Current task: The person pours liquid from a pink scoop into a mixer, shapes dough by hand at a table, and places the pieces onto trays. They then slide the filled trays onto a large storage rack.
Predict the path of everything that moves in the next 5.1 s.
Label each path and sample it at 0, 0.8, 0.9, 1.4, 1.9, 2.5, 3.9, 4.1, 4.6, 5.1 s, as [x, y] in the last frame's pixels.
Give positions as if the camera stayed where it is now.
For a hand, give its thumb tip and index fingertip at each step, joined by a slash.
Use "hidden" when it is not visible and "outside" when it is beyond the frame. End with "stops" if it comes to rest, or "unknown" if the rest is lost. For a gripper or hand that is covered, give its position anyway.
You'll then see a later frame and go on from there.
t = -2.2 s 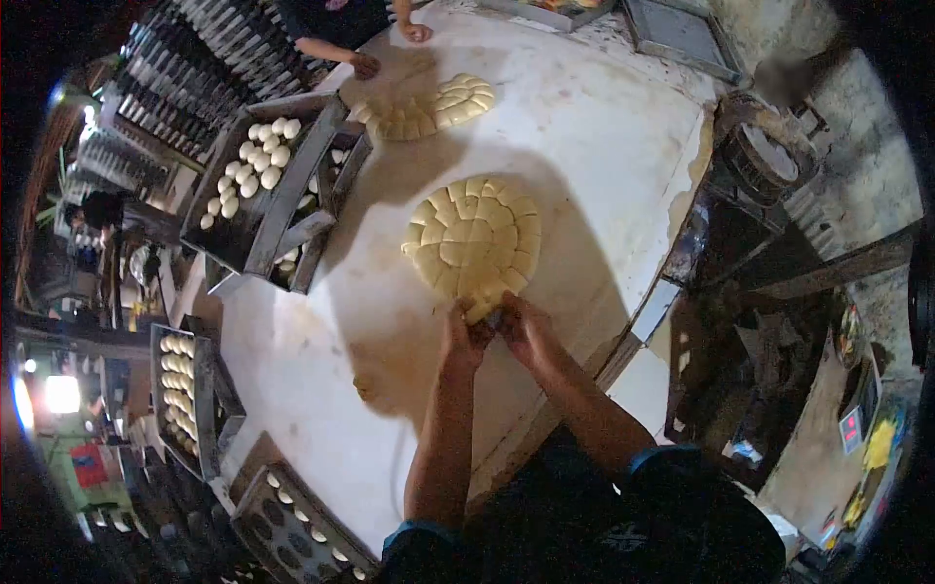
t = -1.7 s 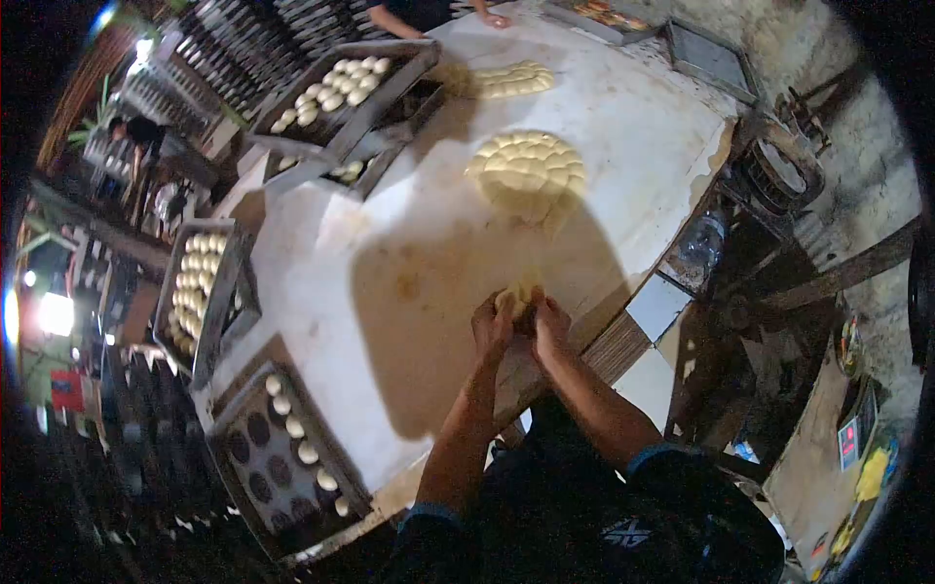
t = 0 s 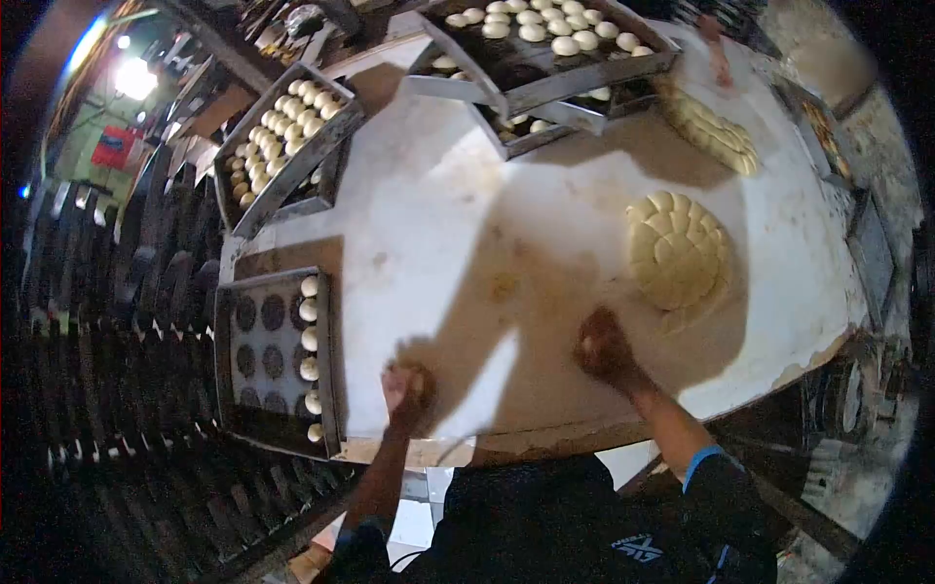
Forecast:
dough ball: [415, 383] [282, 433] [293, 430] stops
dough ball: [592, 345] [337, 406] [285, 415] [297, 402] stops
dough ball: hidden hidden hidden hidden [647, 197] [587, 221] [453, 411] [420, 342] [396, 333] [285, 384]
dough ball: hidden hidden hidden hidden hidden [594, 225] [565, 397] [584, 330] [586, 305] [472, 322]
left hand: [430, 367]/[424, 358] [289, 430]/[266, 412] [297, 433]/[272, 412] [340, 385]/[309, 361] [659, 207]/[650, 185] [608, 219]/[592, 219] [471, 397]/[468, 387] [439, 338]/[432, 333] [407, 328]/[407, 324] [311, 391]/[301, 374]
right hand: [576, 341]/[581, 331] [319, 421]/[316, 401] [275, 430]/[266, 411] [487, 378]/[492, 368] [626, 376]/[632, 372] [617, 372]/[626, 365] [552, 404]/[557, 391] [569, 341]/[575, 327] [562, 305]/[572, 298] [491, 350]/[494, 346]

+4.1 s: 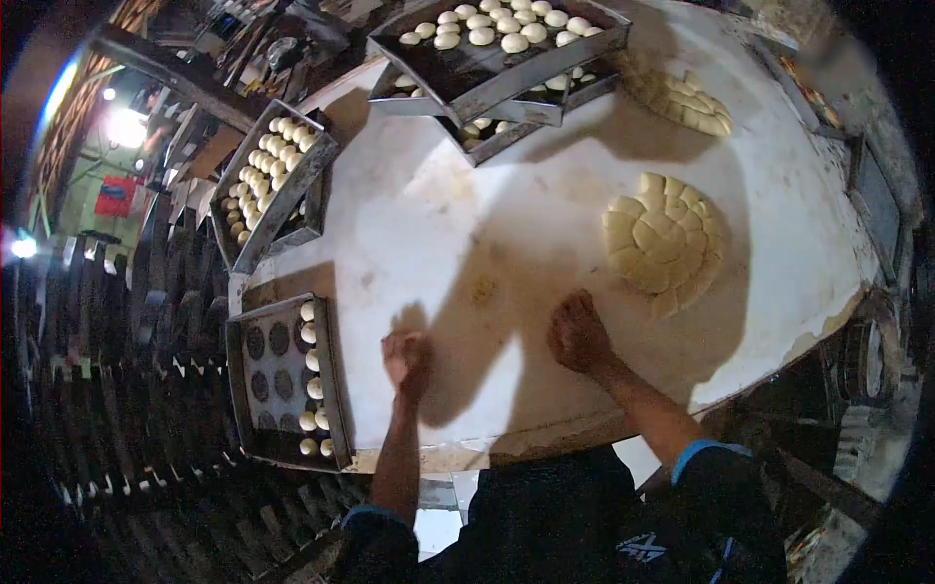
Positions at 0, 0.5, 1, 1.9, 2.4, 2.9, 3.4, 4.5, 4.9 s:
dough ball: [411, 353] [386, 347] [291, 404] [297, 392] stops
dough ball: [573, 324] [571, 299] [458, 329] [298, 366] stops
dough ball: hidden hidden hidden hidden [686, 315] [582, 402] [402, 429] [389, 375] [405, 379]
dough ball: hidden hidden hidden hidden [680, 306] [609, 390] [598, 406] [596, 311] [491, 336]
left hand: [428, 347]/[421, 344] [394, 341]/[395, 337] [313, 408]/[303, 393] [568, 367]/[572, 343] [674, 293]/[678, 298] [588, 384]/[591, 373] [420, 406]/[416, 401] [402, 368]/[395, 352] [429, 360]/[426, 356]
right hand: [552, 337]/[557, 322] [541, 303]/[551, 294] [472, 355]/[476, 350] [659, 317]/[667, 314] [688, 294]/[680, 289] [611, 387]/[611, 381] [576, 401]/[598, 389] [575, 313]/[579, 304] [467, 334]/[474, 321]

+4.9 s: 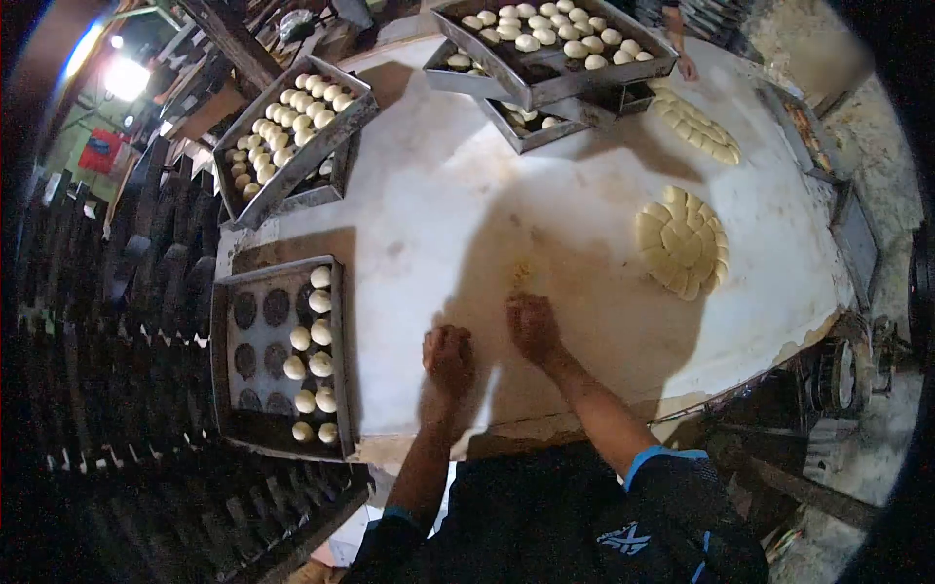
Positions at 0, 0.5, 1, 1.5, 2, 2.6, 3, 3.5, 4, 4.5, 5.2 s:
dough ball: [449, 352] [431, 342] [489, 361] [479, 373] [484, 375] [452, 380] [295, 309] stops
dough ball: [529, 317] [474, 336] [527, 366] [593, 367] [563, 376] [604, 347] [323, 294] [299, 281] stops
dough ball: hidden hidden hidden hidden hidden hidden hidden hidden [652, 231] [611, 268] [418, 374]
dough ball: hidden hidden hidden hidden hidden hidden hidden hidden hidden [629, 284] [588, 369]
left hand: [464, 337]/[463, 332] [426, 336]/[441, 327] [497, 366]/[503, 355] [503, 356]/[485, 333] [503, 370]/[500, 359] [455, 389]/[456, 374] [296, 308]/[281, 291] [439, 333]/[426, 302] [664, 245]/[650, 235] [622, 275]/[595, 276] [429, 378]/[425, 364]
right hand: [503, 314]/[510, 301] [434, 346]/[435, 337] [500, 365]/[508, 361] [580, 368]/[585, 355] [549, 391]/[547, 370] [573, 346]/[578, 339] [284, 308]/[282, 288] [494, 272]/[508, 269] [625, 332]/[618, 329] [637, 281]/[624, 290] [589, 368]/[599, 364]

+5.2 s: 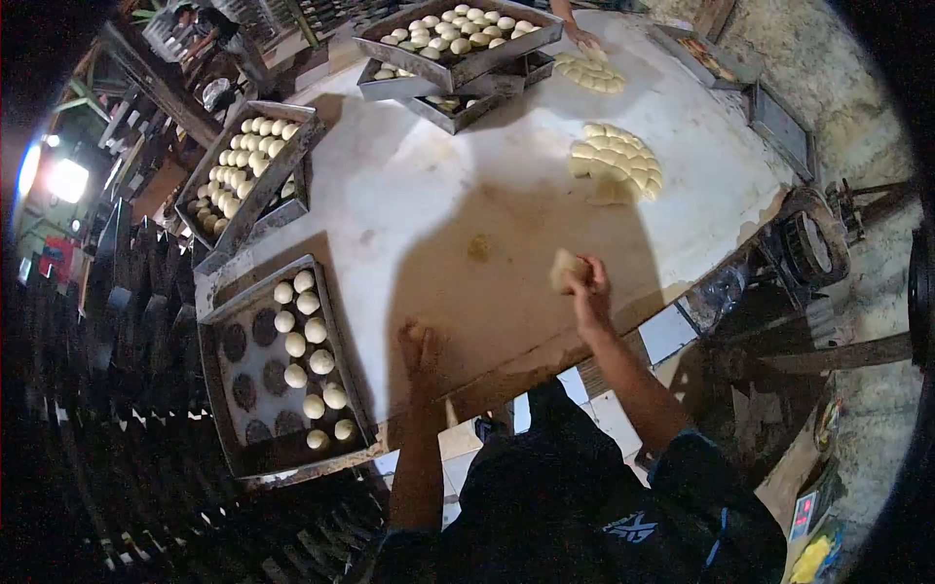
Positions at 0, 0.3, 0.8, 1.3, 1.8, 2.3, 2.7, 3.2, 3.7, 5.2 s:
dough ball: [416, 337] [423, 296] [444, 301] [430, 281] [443, 348] [444, 329] [477, 275] [467, 293] [463, 303] hidden
dough ball: [568, 272] [586, 255] [563, 250] [555, 230] [528, 294] [486, 315] [571, 267] [537, 280] [541, 256] hidden
left hand: [429, 336]/[421, 328] [455, 290]/[440, 283] [461, 288]/[450, 279] [438, 265]/[435, 268] [456, 337]/[454, 323] [455, 323]/[454, 316] [501, 261]/[470, 239] [485, 287]/[480, 280] [468, 301]/[464, 288] [585, 162]/[577, 146]
right hand: [569, 267]/[577, 266] [567, 255]/[576, 243] [553, 245]/[553, 235] [534, 219]/[541, 214] [524, 268]/[512, 281] [447, 305]/[467, 301] [550, 260]/[560, 252] [527, 279]/[529, 267] [523, 251]/[523, 245] [601, 260]/[605, 254]

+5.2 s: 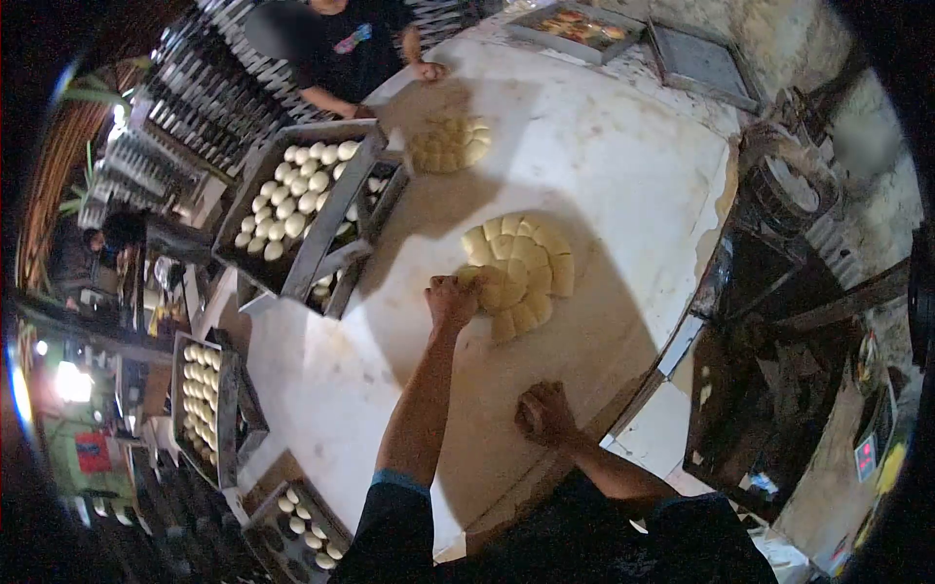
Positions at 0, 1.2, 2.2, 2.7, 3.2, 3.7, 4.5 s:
dough ball: [465, 279] [384, 542] [414, 510] [412, 511] [313, 566] stops
dough ball: hidden [503, 452] [504, 435] [490, 428] [296, 554] [303, 547] [303, 547]
left hand: [474, 287]/[457, 273] [389, 536]/[384, 530] [420, 496]/[408, 494] [416, 505]/[409, 498] [322, 567]/[306, 560] [393, 521]/[375, 510] [518, 332]/[505, 325]
right hand: [520, 415]/[523, 404] [479, 476]/[489, 460] [482, 448]/[478, 441] [462, 447]/[463, 438] [286, 578]/[273, 569] [372, 465]/[376, 458] [539, 359]/[546, 356]

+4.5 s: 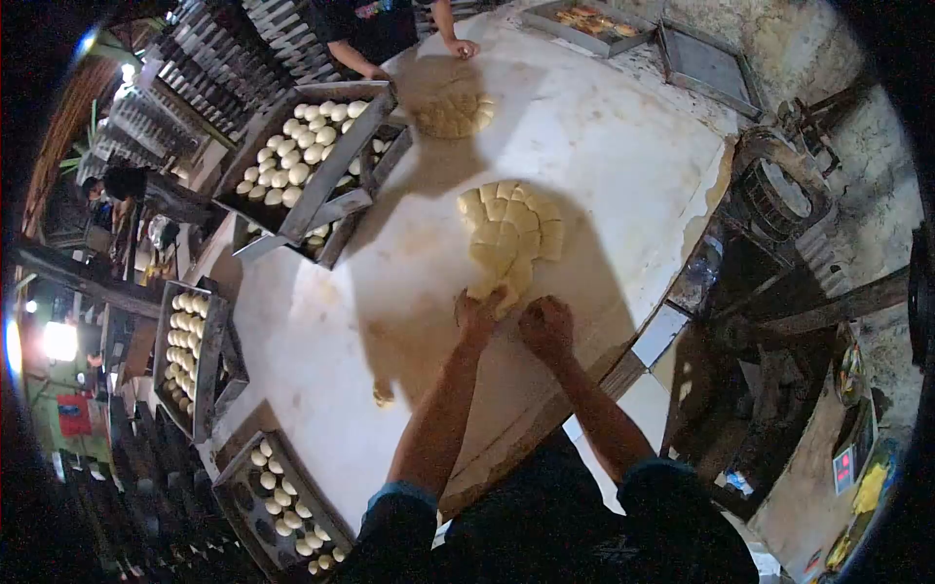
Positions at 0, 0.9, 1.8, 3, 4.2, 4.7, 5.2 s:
dough ball: [484, 293] [389, 490] [407, 464] [256, 493] stops
dough ball: [505, 296] [515, 394] [482, 372] [249, 475] stops
dough ball: hidden hidden hidden hidden [427, 354] [369, 479] [397, 440]
dough ball: hidden hidden hidden hidden [441, 352] [475, 412] [454, 395]
left hand: [506, 284]/[493, 280] [395, 492]/[381, 486] [405, 447]/[402, 445] [248, 505]/[230, 509] [453, 355]/[433, 347] [371, 482]/[371, 474] [418, 429]/[402, 429]
right hand: [524, 316]/[531, 314] [486, 408]/[497, 393] [459, 385]/[458, 374] [251, 491]/[239, 484] [501, 359]/[512, 356] [465, 412]/[477, 400] [443, 407]/[443, 390]

